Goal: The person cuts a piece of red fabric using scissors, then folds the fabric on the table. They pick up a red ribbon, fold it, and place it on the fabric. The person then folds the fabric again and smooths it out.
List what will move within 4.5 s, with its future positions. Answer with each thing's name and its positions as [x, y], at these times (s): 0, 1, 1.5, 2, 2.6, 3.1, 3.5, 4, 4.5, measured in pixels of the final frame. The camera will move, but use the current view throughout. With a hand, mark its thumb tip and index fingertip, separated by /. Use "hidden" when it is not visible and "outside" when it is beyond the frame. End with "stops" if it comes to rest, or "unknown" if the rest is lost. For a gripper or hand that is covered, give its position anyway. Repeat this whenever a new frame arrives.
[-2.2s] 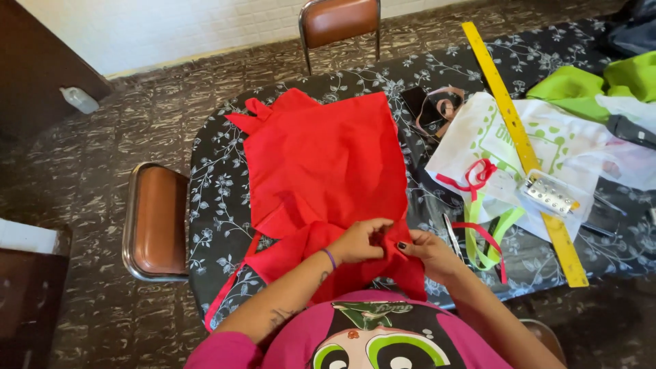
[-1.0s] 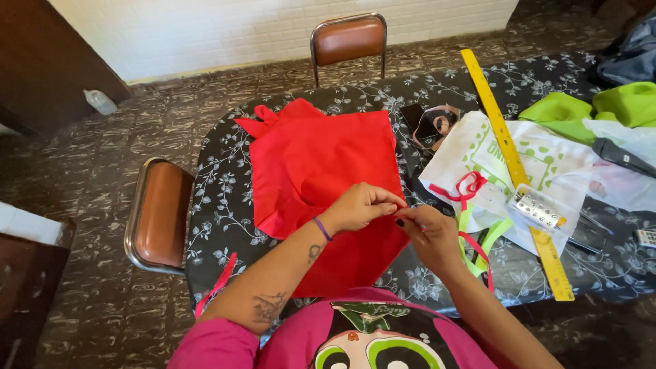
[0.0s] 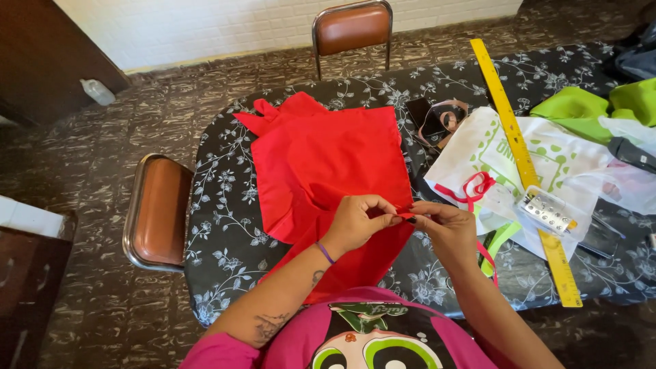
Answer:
red fabric: [328, 189] [332, 187] [332, 187] [349, 178] [363, 166] [361, 163] [356, 167] [350, 170] [349, 173]
left hand: [397, 218]/[396, 213] [405, 225]/[398, 213] [406, 226]/[402, 217] [417, 223]/[416, 222] [430, 221]/[430, 221] [427, 210]/[426, 211] [427, 213]/[425, 210] [419, 212]/[418, 207] [417, 217]/[420, 204]
right hand: [405, 220]/[412, 211] [408, 217]/[414, 210] [409, 221]/[415, 215] [418, 224]/[425, 216] [527, 209]/[531, 207] [542, 215]/[554, 218] [549, 199]/[544, 193] [436, 211]/[440, 211] [432, 209]/[433, 215]

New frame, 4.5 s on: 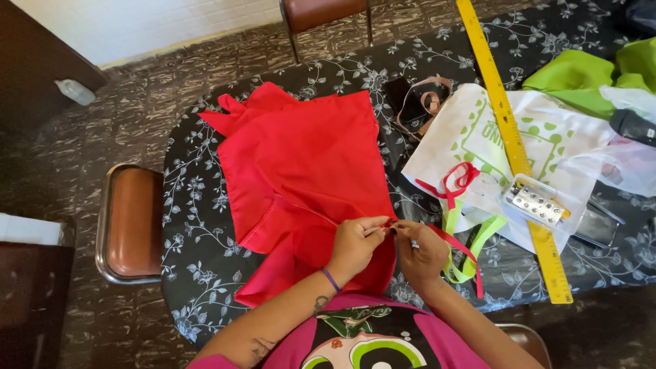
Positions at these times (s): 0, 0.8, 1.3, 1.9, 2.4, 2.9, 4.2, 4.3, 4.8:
red fabric: [306, 189] [307, 192] [308, 193] [307, 192] [309, 190] [310, 190] [319, 192] stops
left hand: [385, 232]/[388, 216] [387, 239]/[385, 222] [386, 240]/[387, 221] [382, 241]/[385, 222] [385, 242]/[382, 219] [383, 241]/[384, 219] [366, 251]/[362, 245] [368, 253]/[364, 248] [357, 255]/[354, 253]
right hand: [398, 225]/[399, 231] [399, 217]/[401, 215] [397, 228]/[395, 232] [388, 231]/[385, 234] [397, 225]/[396, 224] [391, 223]/[393, 219] [432, 227]/[428, 220] [438, 223]/[434, 215] [450, 203]/[447, 198]

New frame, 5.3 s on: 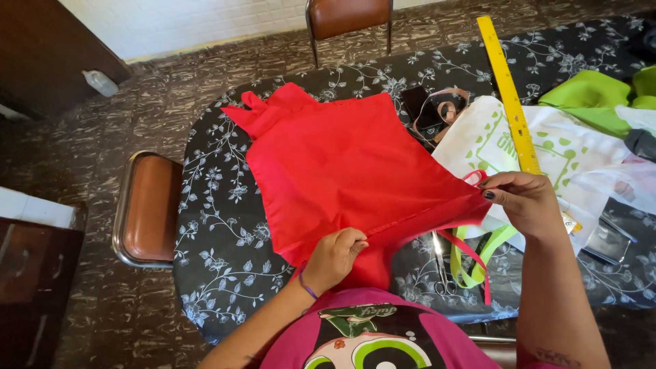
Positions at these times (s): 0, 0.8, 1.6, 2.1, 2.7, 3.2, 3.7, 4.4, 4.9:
left hand: [367, 244]/[363, 241] [373, 248]/[368, 245] [370, 262]/[382, 257] [377, 262]/[388, 247] [382, 242]/[390, 217] [380, 245]/[393, 218] [379, 244]/[392, 219] [380, 251]/[390, 212] [383, 250]/[388, 214]
right hand: [489, 192]/[485, 185] [495, 198]/[494, 192] [510, 197]/[509, 197] [550, 219]/[561, 225] [548, 195]/[548, 197] [397, 229]/[403, 229] [392, 234]/[396, 238] [389, 232]/[392, 232] [392, 233]/[393, 227]

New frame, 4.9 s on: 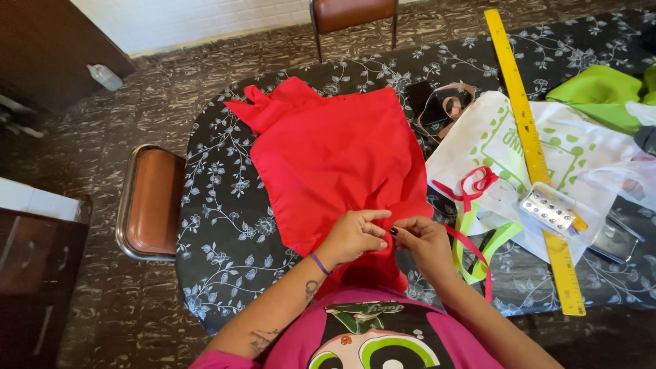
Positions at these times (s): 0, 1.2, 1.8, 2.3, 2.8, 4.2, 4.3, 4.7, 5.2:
red fabric: [340, 177] [337, 180] [334, 185] [342, 189] [338, 200] [369, 193] [379, 189] [378, 177] [380, 171]
left hand: [385, 248]/[390, 212] [363, 249]/[362, 231] [349, 244]/[357, 238] [311, 234]/[322, 232] [306, 282]/[308, 276] [346, 292]/[335, 293] [346, 279]/[333, 281] [348, 261]/[335, 264] [360, 256]/[349, 256]
right hand: [394, 232]/[396, 226] [398, 242]/[393, 230] [404, 228]/[399, 227] [440, 228]/[436, 227] [461, 238]/[451, 236] [474, 263]/[468, 257] [487, 240]/[481, 239] [526, 216]/[526, 215] [492, 204]/[493, 203]

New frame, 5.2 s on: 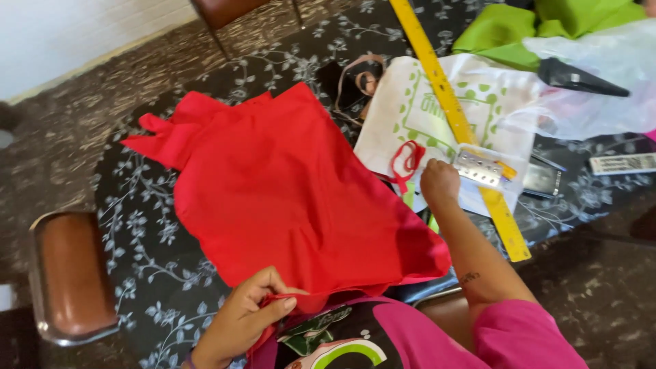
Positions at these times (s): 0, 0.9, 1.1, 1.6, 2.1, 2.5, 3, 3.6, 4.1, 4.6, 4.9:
red fabric: [292, 197] [268, 213] [270, 214] [269, 224] [270, 235] [267, 236] [267, 238] [266, 241] stops
left hand: [293, 299]/[281, 303] [290, 302]/[280, 306] [291, 299]/[278, 302] [303, 288]/[300, 282] [301, 293]/[288, 300] [315, 308]/[306, 313] [295, 295]/[284, 302] [316, 317]/[309, 320] [299, 294]/[289, 295] [306, 296]/[299, 296] [300, 297]/[291, 294]
right hand: [431, 172]/[432, 171] [422, 180]/[424, 179] [422, 182]/[425, 184] [345, 297]/[344, 300] [341, 297]/[347, 304] [336, 292]/[343, 298] [345, 299]/[356, 313] [333, 299]/[334, 300] [336, 317]/[335, 313] [337, 304]/[343, 307] [343, 306]/[333, 293]

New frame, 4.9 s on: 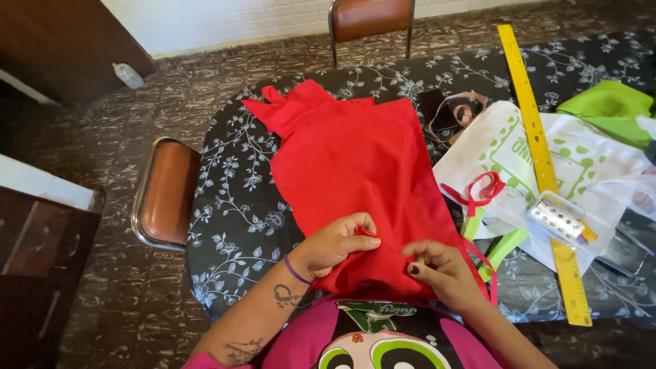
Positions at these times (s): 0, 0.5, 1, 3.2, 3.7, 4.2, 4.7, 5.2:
red fabric: [365, 192] [359, 189] [358, 195] [169, 84] [309, 73] [216, 183] [218, 121] [218, 88]
left hand: [378, 241]/[372, 237] [351, 254]/[351, 244] [296, 213]/[281, 211] outside unknown
right hand: [409, 267]/[402, 254] [418, 235]/[410, 231] [428, 210]/[444, 202] unknown

